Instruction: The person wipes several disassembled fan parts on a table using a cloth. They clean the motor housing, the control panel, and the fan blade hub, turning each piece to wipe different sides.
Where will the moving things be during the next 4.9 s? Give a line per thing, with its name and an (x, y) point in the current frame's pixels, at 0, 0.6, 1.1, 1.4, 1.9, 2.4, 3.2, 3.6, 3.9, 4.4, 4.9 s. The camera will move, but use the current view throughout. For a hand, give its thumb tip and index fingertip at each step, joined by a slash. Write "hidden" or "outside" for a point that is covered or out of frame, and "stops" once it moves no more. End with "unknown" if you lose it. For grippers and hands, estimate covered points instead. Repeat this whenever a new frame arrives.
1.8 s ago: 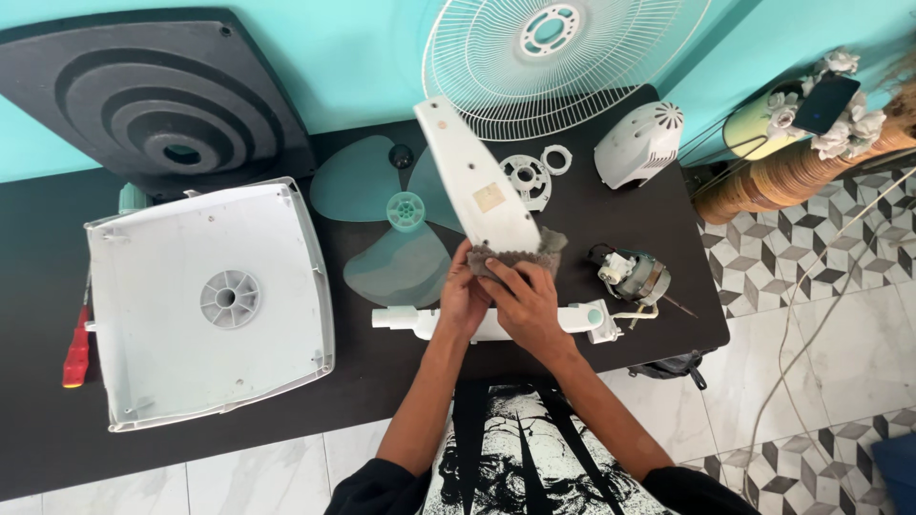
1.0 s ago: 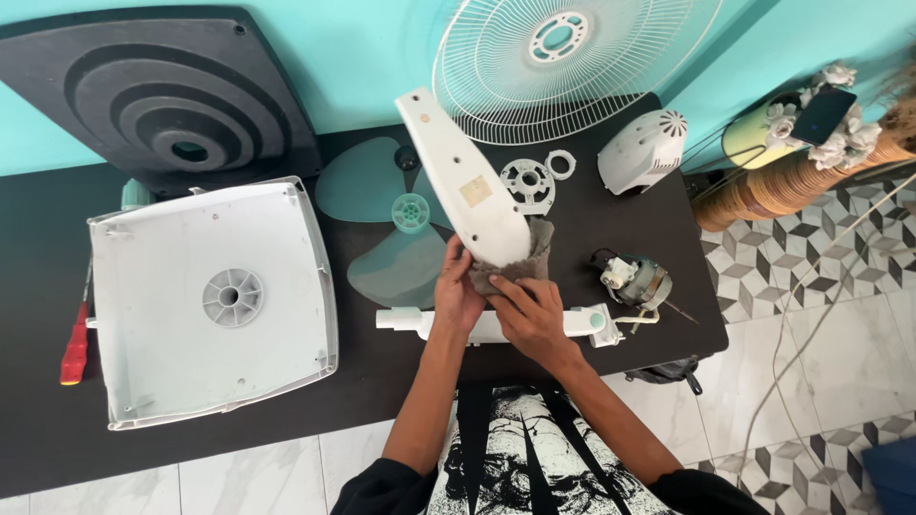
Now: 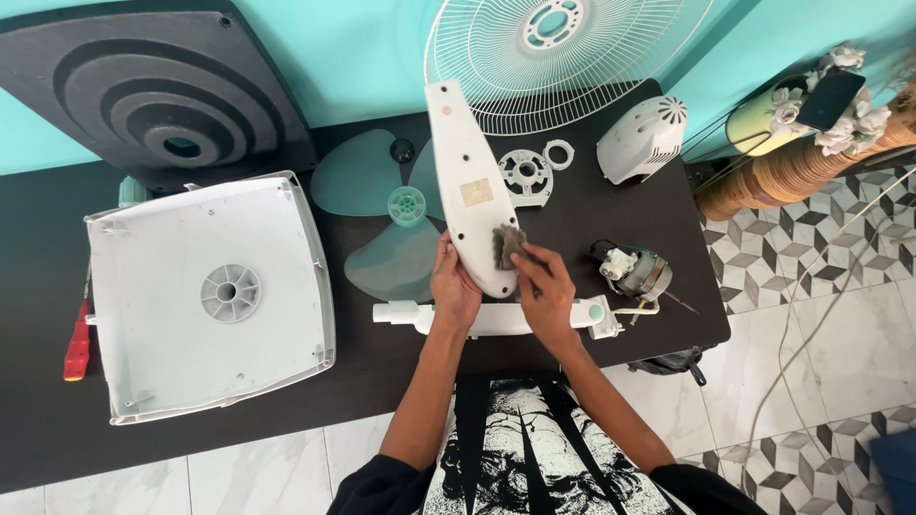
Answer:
long white plastic fan column cover with sticker: (474, 187) (484, 194) (485, 202) (488, 203) (542, 225) (516, 209) (465, 179) (453, 183) (443, 189) (444, 187) (488, 179)
gray-brown cleaning cloth: (508, 246) (503, 242) (507, 218) (512, 217) (561, 136) (535, 165) (504, 240) (501, 266) (510, 260) (499, 270) (477, 255)
left hand: (448, 245)/(459, 228) (452, 245)/(470, 234) (463, 243)/(474, 245) (481, 246)/(485, 249) (523, 266)/(518, 268) (501, 253)/(500, 253) (458, 221)/(457, 216) (451, 222)/(452, 221) (445, 225)/(445, 223) (430, 232)/(445, 220) (460, 242)/(474, 218)
right hand: (521, 270)/(513, 254) (516, 266)/(503, 252) (515, 246)/(508, 230) (522, 240)/(511, 222) (570, 163)/(564, 141) (550, 191)/(550, 172) (511, 265)/(513, 253) (501, 290)/(507, 280) (510, 278)/(516, 271) (499, 295)/(495, 288) (483, 281)/(477, 268)

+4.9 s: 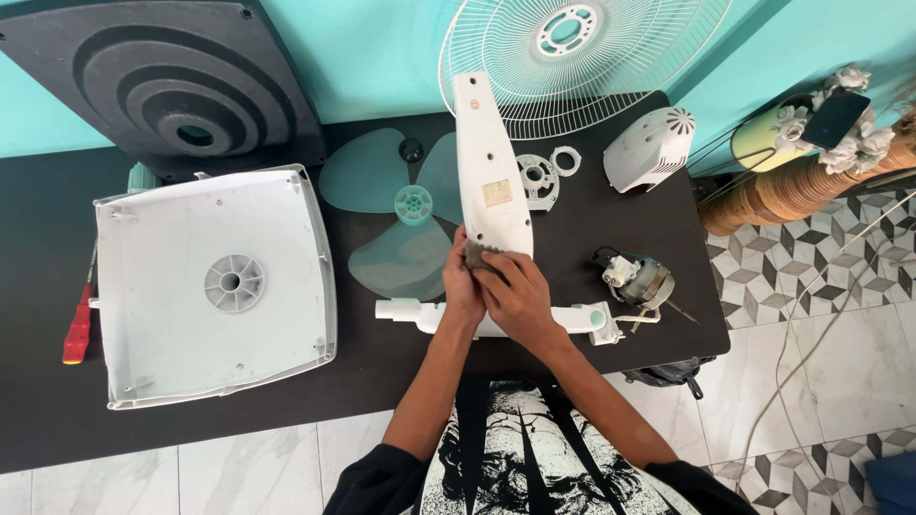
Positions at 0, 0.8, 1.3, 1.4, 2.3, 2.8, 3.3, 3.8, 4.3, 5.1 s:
long white plastic fan column cover with sticker: (492, 182) (512, 208) (511, 228) (519, 230) (487, 214) (496, 204) (492, 205) (493, 221) (510, 227) (449, 194)
gray-brown cleaning cloth: (479, 256) (479, 189) (490, 163) (509, 141) (491, 211) (481, 281) (468, 240) (471, 188) (501, 138) (491, 232)
left hand: (463, 243)/(477, 220) (452, 249)/(495, 247) (492, 253)/(498, 265) (495, 256)/(501, 267) (465, 247)/(479, 256) (440, 245)/(480, 240) (434, 253)/(471, 235) (473, 251)/(484, 262) (486, 256)/(494, 268) (433, 233)/(447, 234)
right hand: (484, 282)/(479, 269) (484, 218)/(477, 203) (501, 187)/(492, 176) (513, 164)/(505, 154) (493, 236)/(492, 224) (487, 309)/(483, 296) (489, 257)/(479, 243) (489, 209)/(477, 193) (514, 157)/(507, 142) (502, 252)/(505, 240)

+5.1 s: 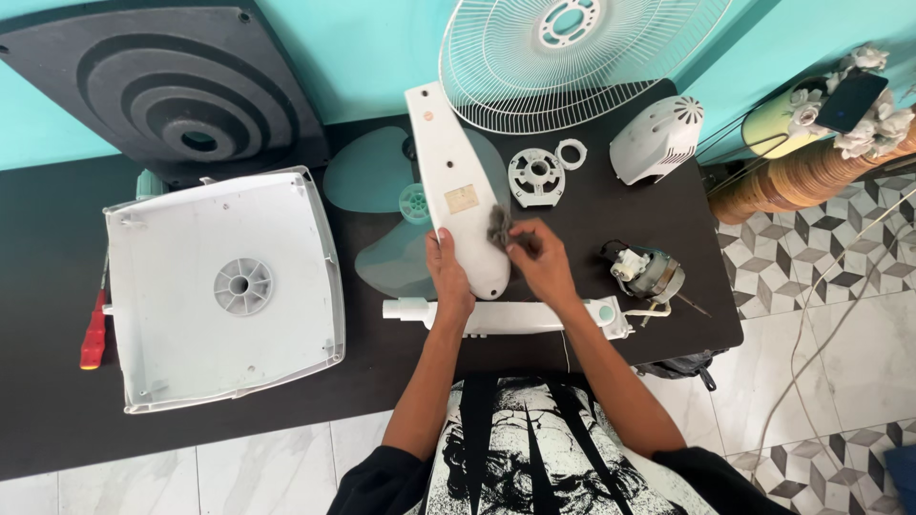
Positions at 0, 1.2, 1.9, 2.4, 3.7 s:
long white plastic fan column cover with sticker: (457, 190) (472, 173) (488, 217) (490, 213) (529, 204)
gray-brown cleaning cloth: (499, 227) (474, 241) (475, 162) (470, 191) (575, 290)
left hand: (441, 230)/(455, 230) (426, 236)/(468, 220) (475, 242)/(486, 251) (476, 247)/(487, 249) (508, 238)/(521, 243)
right hand: (510, 248)/(514, 236) (471, 264)/(463, 247) (474, 172)/(468, 156) (477, 211)/(467, 195) (563, 311)/(574, 291)

